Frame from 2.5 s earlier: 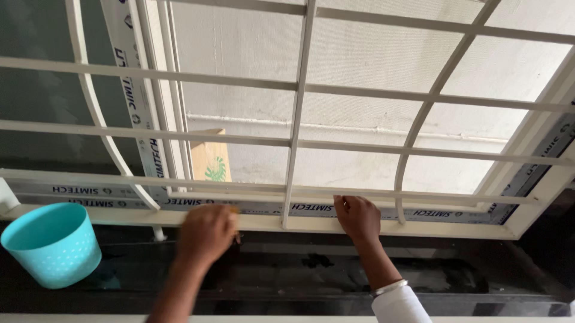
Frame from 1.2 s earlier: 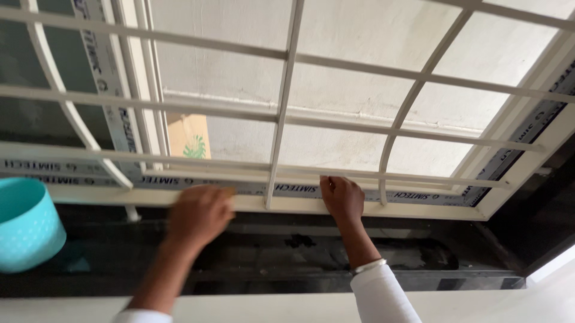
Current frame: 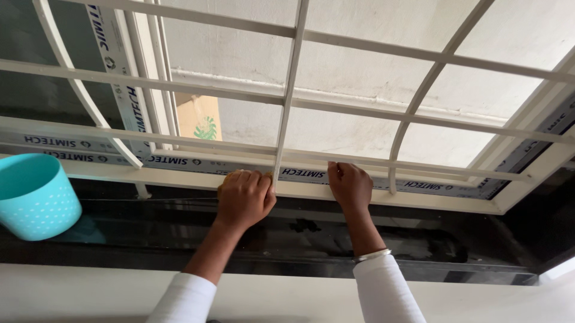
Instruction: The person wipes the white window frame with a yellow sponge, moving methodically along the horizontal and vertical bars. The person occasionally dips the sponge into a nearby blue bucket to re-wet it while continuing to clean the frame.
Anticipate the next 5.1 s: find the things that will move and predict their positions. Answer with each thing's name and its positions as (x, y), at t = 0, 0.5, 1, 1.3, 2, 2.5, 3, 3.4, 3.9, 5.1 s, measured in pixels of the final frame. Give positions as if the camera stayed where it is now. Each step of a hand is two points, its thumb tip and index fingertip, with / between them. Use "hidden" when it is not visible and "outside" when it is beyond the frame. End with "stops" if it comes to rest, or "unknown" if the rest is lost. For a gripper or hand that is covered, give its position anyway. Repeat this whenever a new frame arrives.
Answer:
yellow sponge cloth: (222, 187) (188, 172) (268, 195) (246, 191) (280, 172) (253, 154) (175, 148) (196, 152) (248, 158) (268, 110)
left hand: (270, 184)/(262, 183) (188, 172)/(179, 172) (273, 202)/(267, 183) (247, 207)/(242, 179) (286, 177)/(267, 159) (257, 170)/(249, 144) (168, 161)/(172, 154) (188, 154)/(198, 139) (232, 164)/(250, 144) (258, 115)/(267, 99)

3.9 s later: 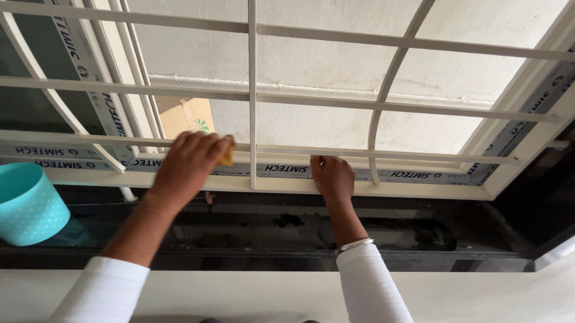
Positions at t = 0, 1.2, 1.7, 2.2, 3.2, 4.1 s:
yellow sponge cloth: (226, 152) (241, 102) (90, 93) (219, 102) (206, 102) (92, 98)
left hand: (211, 158)/(226, 138) (233, 109)/(238, 91) (86, 112)/(85, 75) (215, 112)/(220, 91) (200, 112)/(208, 88) (98, 108)/(96, 82)

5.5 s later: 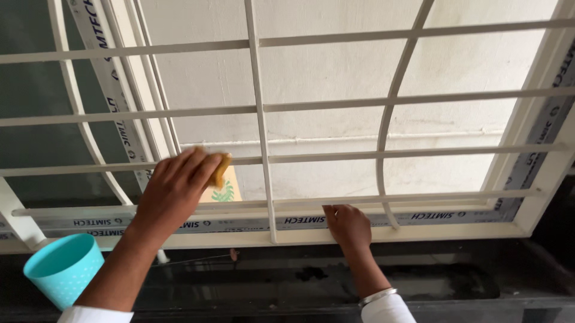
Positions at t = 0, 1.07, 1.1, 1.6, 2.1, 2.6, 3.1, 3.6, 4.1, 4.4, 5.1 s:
yellow sponge cloth: (218, 170) (117, 116) (120, 117) (265, 115) (192, 119) (119, 123) (212, 117) (248, 123) (253, 166) (257, 159) (248, 146)
left hand: (207, 180)/(212, 153) (121, 133)/(112, 107) (125, 133)/(114, 108) (252, 120)/(255, 101) (182, 125)/(187, 106) (124, 134)/(115, 110) (208, 116)/(212, 104) (244, 129)/(248, 111) (248, 171)/(254, 155) (260, 173)/(256, 150) (245, 158)/(246, 128)

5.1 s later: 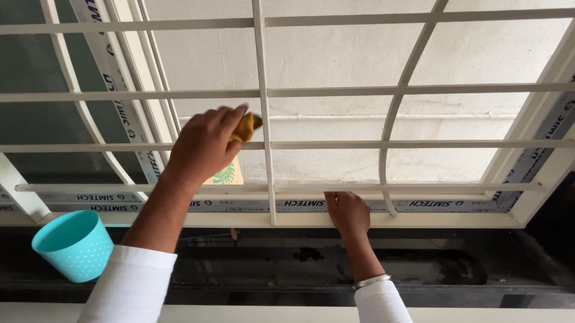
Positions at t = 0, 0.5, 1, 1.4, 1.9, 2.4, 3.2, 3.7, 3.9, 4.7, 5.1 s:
yellow sponge cloth: (246, 127) (250, 145) (207, 148) (251, 148) (256, 148) (256, 144) (254, 145) (187, 144) (196, 146) (148, 139) (141, 149)
left hand: (243, 140)/(244, 108) (245, 157)/(248, 136) (207, 155)/(205, 135) (252, 160)/(253, 133) (256, 132)/(246, 152) (261, 137)/(248, 150) (262, 139)/(247, 144) (188, 135)/(180, 142) (200, 134)/(187, 146) (139, 134)/(137, 130) (151, 159)/(133, 135)

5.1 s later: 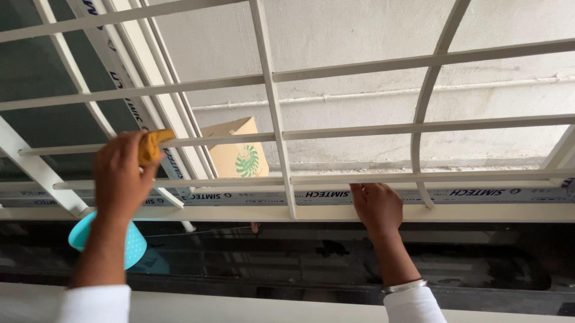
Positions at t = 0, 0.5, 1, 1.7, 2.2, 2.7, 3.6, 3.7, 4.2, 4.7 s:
yellow sponge cloth: (154, 146) (293, 255) (326, 211) (336, 208) (366, 200) (395, 202) (313, 214) (317, 214) (363, 217) (325, 211)
left hand: (164, 155)/(144, 132) (285, 251)/(287, 239) (260, 207)/(255, 201) (260, 206)/(258, 210) (266, 211)/(258, 203) (266, 212)/(259, 205) (268, 213)/(264, 205) (267, 211)/(263, 203) (267, 212)/(265, 204) (273, 214)/(270, 207)
right hand: (354, 183)/(361, 197) (291, 264)/(302, 230) (333, 222)/(334, 208) (293, 206)/(298, 204) (342, 202)/(348, 199) (375, 201)/(379, 199) (307, 229)/(311, 199) (311, 229)/(316, 200) (354, 231)/(362, 202) (317, 227)/(325, 206)

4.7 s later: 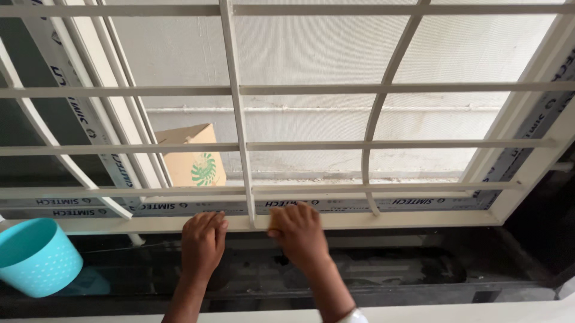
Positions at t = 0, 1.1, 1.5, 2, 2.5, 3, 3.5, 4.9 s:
yellow sponge cloth: (277, 217) (265, 217) (266, 217) (273, 216) (266, 216) (268, 217) (270, 219) (297, 220)
right hand: (269, 233)/(276, 212) (252, 234)/(260, 211) (253, 235)/(262, 212) (256, 234)/(266, 209) (261, 234)/(265, 206) (264, 233)/(267, 210) (277, 232)/(267, 212) (299, 222)/(297, 206)

